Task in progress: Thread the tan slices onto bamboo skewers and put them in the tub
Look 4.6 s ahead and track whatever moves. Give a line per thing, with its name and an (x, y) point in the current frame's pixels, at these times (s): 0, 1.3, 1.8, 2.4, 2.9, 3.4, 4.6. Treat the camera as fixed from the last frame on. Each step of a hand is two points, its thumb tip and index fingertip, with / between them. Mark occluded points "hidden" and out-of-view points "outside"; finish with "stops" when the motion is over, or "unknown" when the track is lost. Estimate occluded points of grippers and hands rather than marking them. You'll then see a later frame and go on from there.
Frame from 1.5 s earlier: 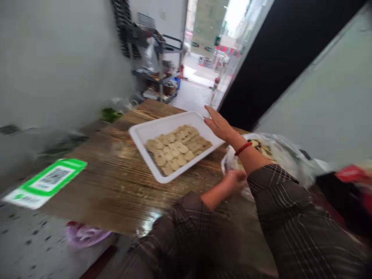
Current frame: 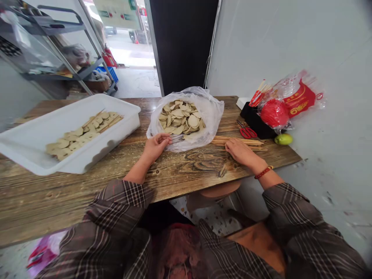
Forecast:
bamboo skewer: hidden (203, 145) (218, 139) (216, 139) stops
left hand: (171, 140)/(170, 137) (203, 164)/(205, 151) (189, 137)/(190, 133) (190, 121)/(190, 119) (173, 132)/(173, 128) (187, 123)/(187, 125) (171, 111)/(173, 110)
right hand: (226, 148)/(226, 150) (192, 122)/(192, 122) (210, 118)/(210, 121) (208, 117)/(207, 120) (206, 117)/(203, 120) stops

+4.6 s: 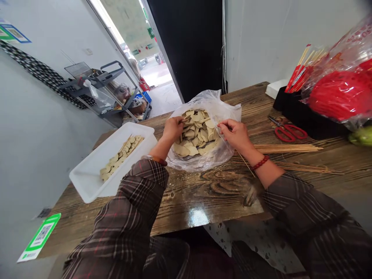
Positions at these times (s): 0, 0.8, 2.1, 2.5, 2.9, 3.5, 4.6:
left hand: (183, 124)/(186, 122) (191, 128)/(191, 121) unknown

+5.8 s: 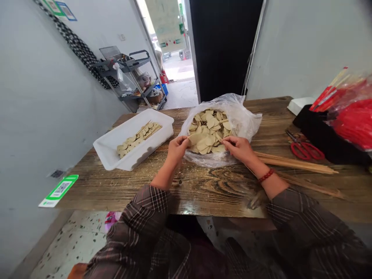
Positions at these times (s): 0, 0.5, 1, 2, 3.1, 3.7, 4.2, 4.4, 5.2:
bamboo skewer: (232, 151) (211, 164) (210, 163) (211, 164) (211, 165) (211, 164) (212, 165) (212, 164) (211, 161)
right hand: (222, 142)/(221, 144) (200, 148)/(198, 149) (201, 156)/(196, 156) (202, 155)/(198, 154) (201, 155)/(199, 156) (202, 156)/(200, 156) (202, 154)/(200, 155) (202, 153)/(200, 154) (200, 151)/(199, 155)

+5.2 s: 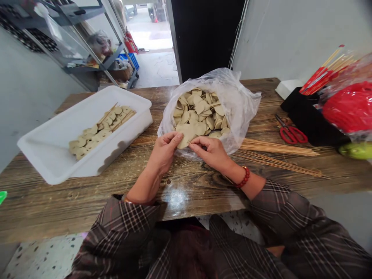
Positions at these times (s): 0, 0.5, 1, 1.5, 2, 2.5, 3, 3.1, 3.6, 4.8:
bamboo skewer: (205, 156) (202, 154) (222, 135) (217, 144) (201, 154) stops
tan slice: (186, 136) (185, 135) (211, 108) (200, 116) (187, 141) stops
tan slice: hidden hidden hidden (177, 122) (161, 128) (162, 128) (161, 129) (161, 129) (168, 128) (168, 132)
left hand: (184, 135)/(183, 139) (184, 135)/(184, 138) (203, 137)/(203, 130) (175, 117)/(175, 121) (160, 128)/(159, 128) (160, 128)/(160, 127) (160, 129)/(159, 127) (161, 129)/(160, 128) (169, 131)/(167, 130) (166, 130)/(165, 131)
right hand: (190, 146)/(189, 150) (190, 145)/(186, 147) (215, 119)/(209, 121) (206, 128)/(201, 130) (193, 152)/(189, 153) stops

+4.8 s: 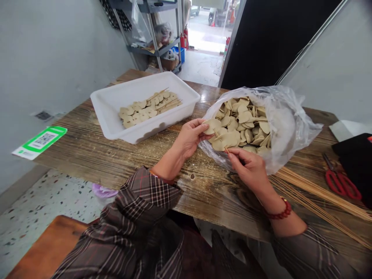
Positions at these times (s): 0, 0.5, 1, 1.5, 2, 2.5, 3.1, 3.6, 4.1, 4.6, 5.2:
bamboo skewer: (234, 160) (232, 158) (233, 158) (235, 158) (235, 158) (235, 159) (228, 154) (237, 152) (257, 143) (248, 145) (230, 157)
tan slice: (226, 142) (225, 141) (226, 140) (227, 140) (227, 139) (227, 139) (222, 137) (230, 137) (256, 126) (245, 130) (223, 145)
tan slice: (212, 126) (214, 130) (215, 128) (221, 132) (221, 130) (223, 131) (216, 127) (229, 127) (254, 116) (241, 120) (216, 137)
tan slice: hidden hidden hidden hidden hidden hidden hidden hidden (229, 137) (215, 127) (201, 117)
left hand: (212, 125)/(208, 125) (214, 126)/(210, 128) (215, 127)/(210, 126) (221, 132)/(216, 130) (223, 135)/(220, 132) (223, 129)/(226, 129) (223, 127)/(224, 126) (224, 127)/(224, 124) (225, 145)/(228, 139) (212, 123)/(213, 127) (200, 118)/(199, 114)
right hand: (229, 156)/(224, 154) (229, 156)/(223, 154) (230, 155)/(224, 152) (230, 152)/(225, 152) (231, 151)/(224, 151) (230, 151)/(224, 152) (226, 153)/(220, 152) (235, 146)/(230, 148) (257, 136)/(251, 136) (248, 141)/(241, 141) (228, 156)/(223, 157)

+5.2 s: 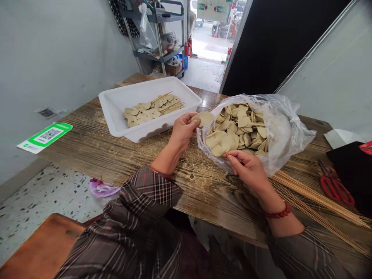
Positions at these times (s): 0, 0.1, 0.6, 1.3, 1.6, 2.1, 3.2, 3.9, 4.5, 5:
bamboo skewer: (229, 159) (229, 159) (229, 158) (229, 157) (228, 157) (228, 157) (229, 156) (226, 156) (229, 156) (254, 142)
tan slice: (223, 146) (223, 146) (222, 146) (222, 145) (221, 146) (222, 145) (222, 145) (219, 143) (224, 145) (252, 131)
tan slice: (216, 139) (216, 139) (216, 138) (216, 138) (215, 138) (216, 138) (216, 137) (213, 136) (219, 137) (250, 122)
tan slice: (202, 119) (203, 119) (205, 121) (207, 124) (206, 123) (209, 125) (215, 125) (210, 125) (217, 128) (249, 111)
left hand: (202, 120)/(201, 117) (202, 120)/(201, 117) (205, 123)/(204, 121) (205, 124)/(204, 122) (204, 123)/(201, 122) (207, 125)/(204, 124) (213, 125)/(217, 125) (211, 125)/(212, 124) (218, 128)/(218, 127) (221, 142)/(224, 135)
right hand: (227, 157)/(222, 158) (227, 157)/(222, 158) (227, 157)/(222, 158) (227, 157)/(222, 158) (226, 158)/(221, 157) (227, 157)/(222, 156) (227, 155)/(221, 156) (226, 157)/(220, 156) (228, 154)/(225, 156) (254, 140)/(248, 141)

